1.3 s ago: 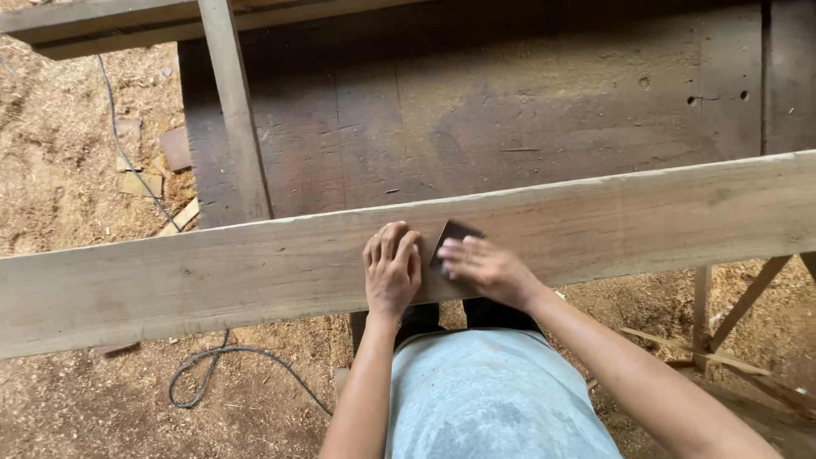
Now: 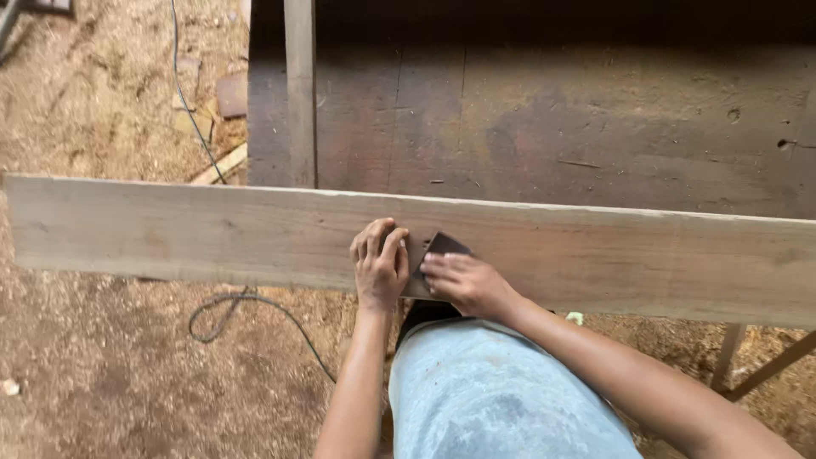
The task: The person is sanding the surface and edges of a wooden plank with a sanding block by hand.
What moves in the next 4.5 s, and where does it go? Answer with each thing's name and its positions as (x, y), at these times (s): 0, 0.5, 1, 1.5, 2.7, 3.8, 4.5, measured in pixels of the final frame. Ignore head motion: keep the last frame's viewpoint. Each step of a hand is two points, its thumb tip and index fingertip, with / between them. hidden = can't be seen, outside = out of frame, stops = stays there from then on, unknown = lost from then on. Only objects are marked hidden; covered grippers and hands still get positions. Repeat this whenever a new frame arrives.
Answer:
dark sanding block: (442, 256) (448, 229) (433, 231) (430, 296) (419, 287) (443, 286) (434, 303)
left hand: (401, 246)/(402, 232) (391, 242)/(393, 231) (385, 246)/(391, 229) (381, 244)/(390, 228) (372, 239)/(384, 226) stops
right hand: (442, 278)/(434, 268) (428, 265)/(423, 254) (427, 250)/(433, 229) (427, 308)/(424, 289) (417, 313)/(409, 269) (454, 309)/(446, 264) (448, 303)/(429, 281)

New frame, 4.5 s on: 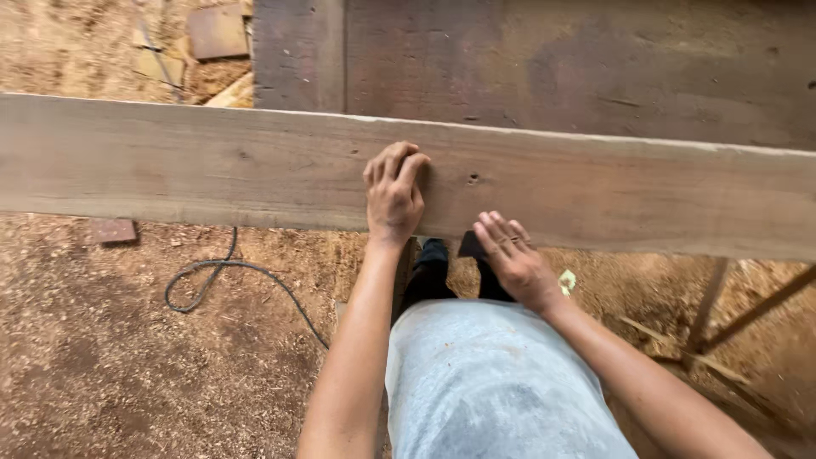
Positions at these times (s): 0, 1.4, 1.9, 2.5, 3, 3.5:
dark sanding block: (477, 245) (502, 237) (505, 216) (428, 210) (402, 218) hidden
left hand: (412, 175)/(423, 162) (396, 180)/(390, 170) (456, 187)/(440, 170) (430, 217)/(406, 219) (411, 210)/(383, 218) (391, 170)/(361, 200)
right hand: (490, 246)/(474, 221) (505, 249)/(498, 213) (516, 243)/(515, 199) (462, 211)/(452, 189) (441, 218)/(415, 193) (423, 197)/(381, 167)

